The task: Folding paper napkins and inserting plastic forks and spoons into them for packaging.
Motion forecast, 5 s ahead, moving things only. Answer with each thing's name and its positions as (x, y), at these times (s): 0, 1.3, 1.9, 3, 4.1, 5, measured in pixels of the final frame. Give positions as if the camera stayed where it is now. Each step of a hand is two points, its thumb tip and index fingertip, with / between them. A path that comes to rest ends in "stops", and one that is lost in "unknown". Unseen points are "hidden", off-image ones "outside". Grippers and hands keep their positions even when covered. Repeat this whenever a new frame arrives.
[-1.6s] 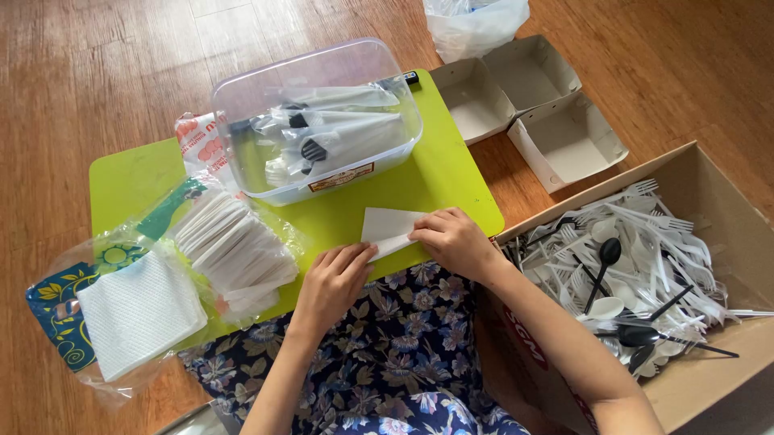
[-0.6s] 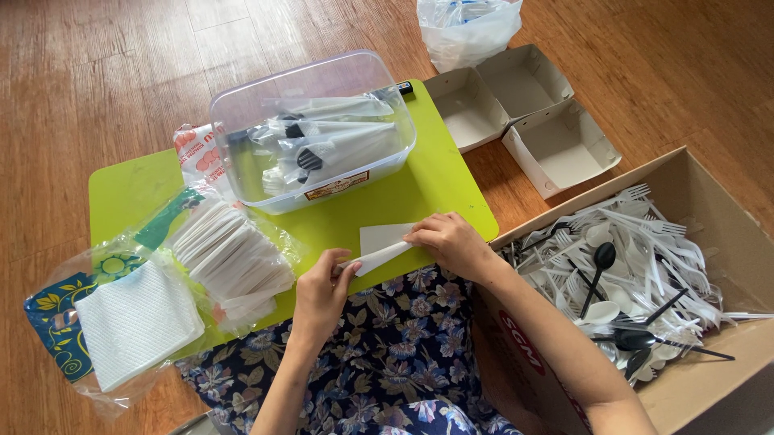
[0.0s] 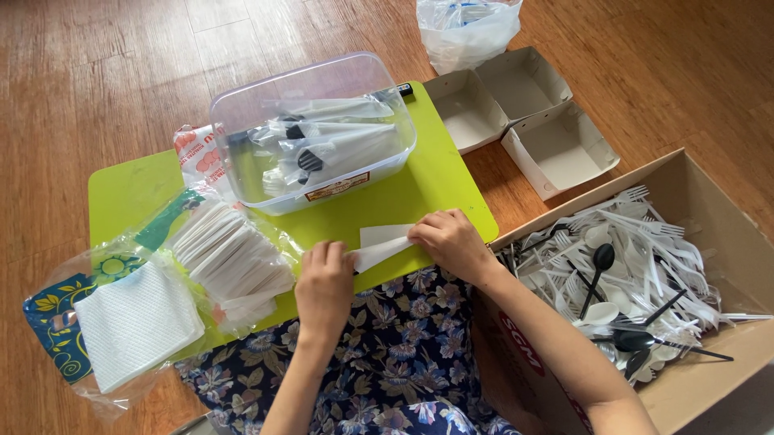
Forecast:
left hand: (352, 257)/(344, 253) (367, 264)/(367, 248) (362, 256)/(367, 247) (370, 252)/(371, 236) (383, 276)/(373, 258) (390, 279)/(374, 268)
right hand: (412, 238)/(412, 238) (412, 237)/(413, 236) (413, 234)/(412, 234) (414, 236)/(414, 232) (384, 271)/(374, 253) (384, 274)/(379, 254)

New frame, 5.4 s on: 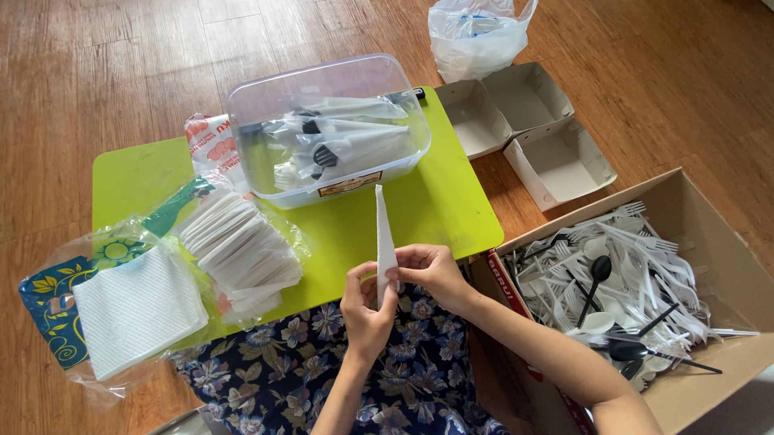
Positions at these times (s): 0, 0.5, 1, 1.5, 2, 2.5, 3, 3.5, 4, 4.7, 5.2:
white napkin rolled around black cutlery: (386, 247) (387, 250) (383, 259) (378, 270) (381, 269) (381, 270) (379, 273) (378, 274) (377, 275) (380, 270) (398, 237)
clear plastic sleeve: hidden hidden hidden hidden hidden (252, 319) (284, 327) (361, 365) (324, 343) (388, 388) (342, 331)
left hand: (396, 281)/(381, 268) (394, 282)/(382, 263) (389, 291)/(373, 268) (268, 343)/(260, 327) (259, 334)/(263, 327) (260, 331)/(266, 327) (319, 348)/(317, 346) (342, 354)/(345, 366) (293, 309)/(289, 297) (395, 343)/(396, 350) (319, 348)/(319, 318)
right hand: (391, 275)/(385, 256) (391, 274)/(384, 259) (387, 280)/(386, 264) (389, 290)/(385, 276) (389, 292)/(386, 272) (390, 293)/(386, 274) (390, 294)/(386, 280) (389, 296)/(386, 280) (386, 297)/(382, 279) (390, 290)/(388, 276) (405, 262)/(404, 248)

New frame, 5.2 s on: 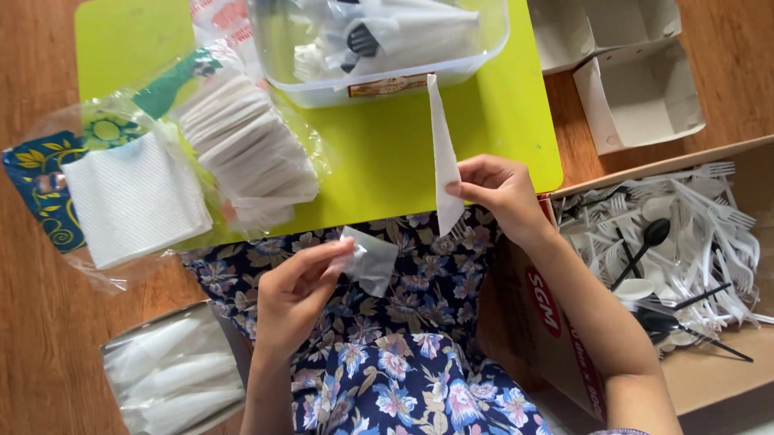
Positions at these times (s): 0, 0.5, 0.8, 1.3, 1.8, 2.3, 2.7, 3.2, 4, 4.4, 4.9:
white napkin rolled around black cutlery: (445, 160) (417, 208) (413, 222) (414, 215) (416, 219) (422, 243) (419, 246) (418, 239) (409, 213) (412, 225) (412, 234)
clear plastic sleeve: (368, 260) (355, 243) (348, 245) (336, 236) (337, 238) (389, 253) (404, 252) (402, 259) (396, 222) (403, 233) (401, 243)
left hand: (341, 274)/(344, 242) (346, 230)/(352, 227) (337, 226)/(341, 225) (341, 235)/(330, 228) (344, 239)/(335, 231) (398, 253)/(393, 254) (414, 264)/(413, 234) (401, 253)/(407, 240) (418, 219)/(412, 201) (424, 216)/(421, 198) (422, 219)/(415, 203)
right hand: (450, 191)/(450, 174) (440, 219)/(433, 204) (435, 223)/(427, 213) (442, 219)/(429, 205) (444, 220)/(431, 209) (435, 242)/(421, 233) (438, 253)/(438, 243) (440, 242)/(420, 213) (434, 210)/(429, 189) (432, 210)/(428, 211) (432, 216)/(427, 175)

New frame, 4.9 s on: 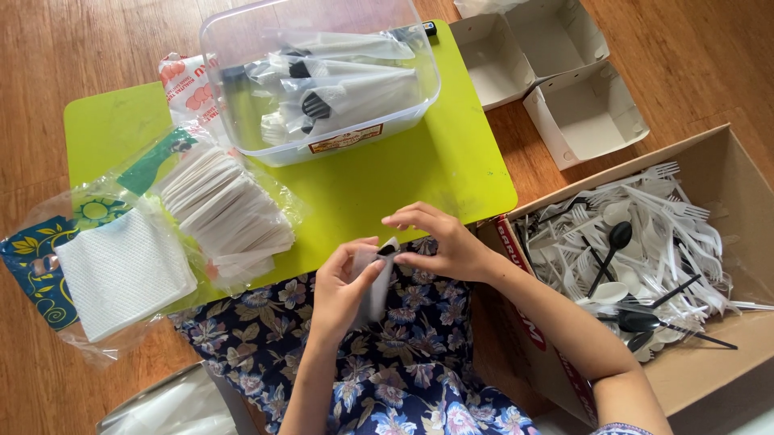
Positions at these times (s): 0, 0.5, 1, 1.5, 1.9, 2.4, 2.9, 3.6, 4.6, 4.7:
white napkin rolled around black cutlery: (380, 278) (383, 257) (384, 226) (312, 144) (306, 29) (354, 38) (341, 37) stops
clear plastic sleeve: (371, 288) (380, 279) (385, 250) (326, 164) (315, 41) (357, 43) (343, 42) stops
clear plastic sleeve: hidden hidden hidden hidden hidden hidden hidden hidden (258, 279) (272, 288)
left hand: (387, 262)/(380, 248) (361, 236)/(350, 243) (350, 216)/(350, 197) (251, 153)/(249, 127) (262, 33)/(235, 33) (317, 27)/(281, 41) (354, 86)/(311, 68) (270, 293)/(265, 271) (292, 289)/(294, 283) (319, 306)/(321, 307)
right hand: (395, 259)/(384, 222) (386, 290)/(367, 235) (394, 264)/(377, 230) (403, 242)/(404, 236) (404, 237)/(405, 232) (409, 229)/(408, 223) (400, 231)/(401, 226) (362, 273)/(350, 268) (367, 272)/(359, 268) (361, 277)/(341, 265)

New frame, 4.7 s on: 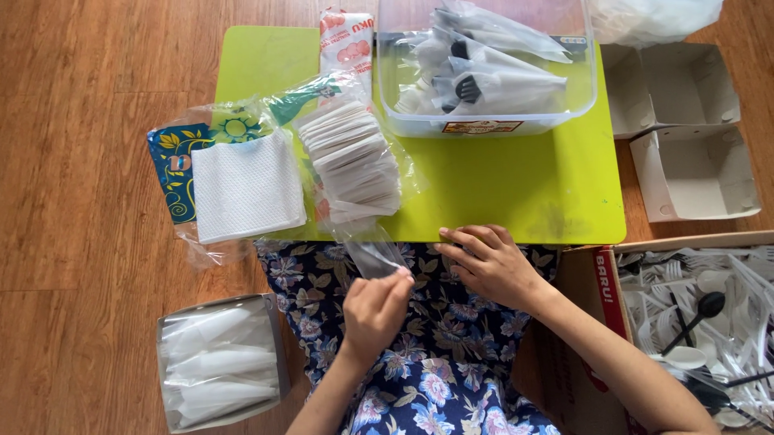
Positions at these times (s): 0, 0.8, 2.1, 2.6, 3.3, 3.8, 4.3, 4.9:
clear plastic sleeve: (371, 250) (493, 252) (437, 191) stops
left hand: (407, 281)/(411, 282) (446, 282)/(445, 253) (423, 240)/(390, 224) (303, 244)/(283, 230) (277, 225)/(273, 219) (273, 227)/(271, 216) (272, 223)/(271, 222) (260, 231)/(264, 221)
right hand: (450, 266)/(438, 248) (503, 238)/(499, 232) (498, 228)/(496, 221) (494, 233)/(492, 224) (490, 234)/(483, 222) stops

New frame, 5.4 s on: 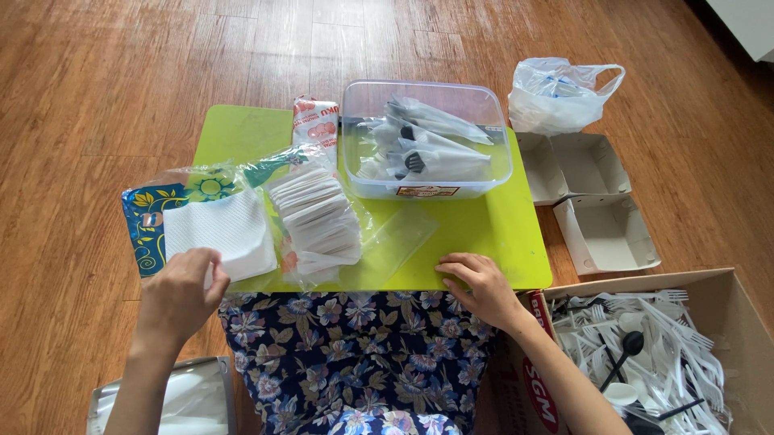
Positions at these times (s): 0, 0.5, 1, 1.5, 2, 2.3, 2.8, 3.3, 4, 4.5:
white paper napkin: (215, 230) (212, 215) (462, 249) (454, 244) (449, 246) stops
left hand: (217, 269)/(215, 265) (195, 232)/(189, 227) (447, 298)/(472, 281) (463, 300)/(477, 271) (460, 301)/(475, 274) (456, 304)/(469, 276) (462, 309)/(472, 273) (627, 349)/(660, 326) (616, 340)/(623, 337) (606, 363)/(608, 366)
right hand: (445, 282)/(437, 268) (444, 289)/(436, 274) (496, 249)/(448, 242) (471, 255)/(460, 246) (464, 260)/(464, 229) (457, 267)/(456, 233) (468, 269)/(481, 232) (773, 340)/outside (651, 391)/(650, 390) outside

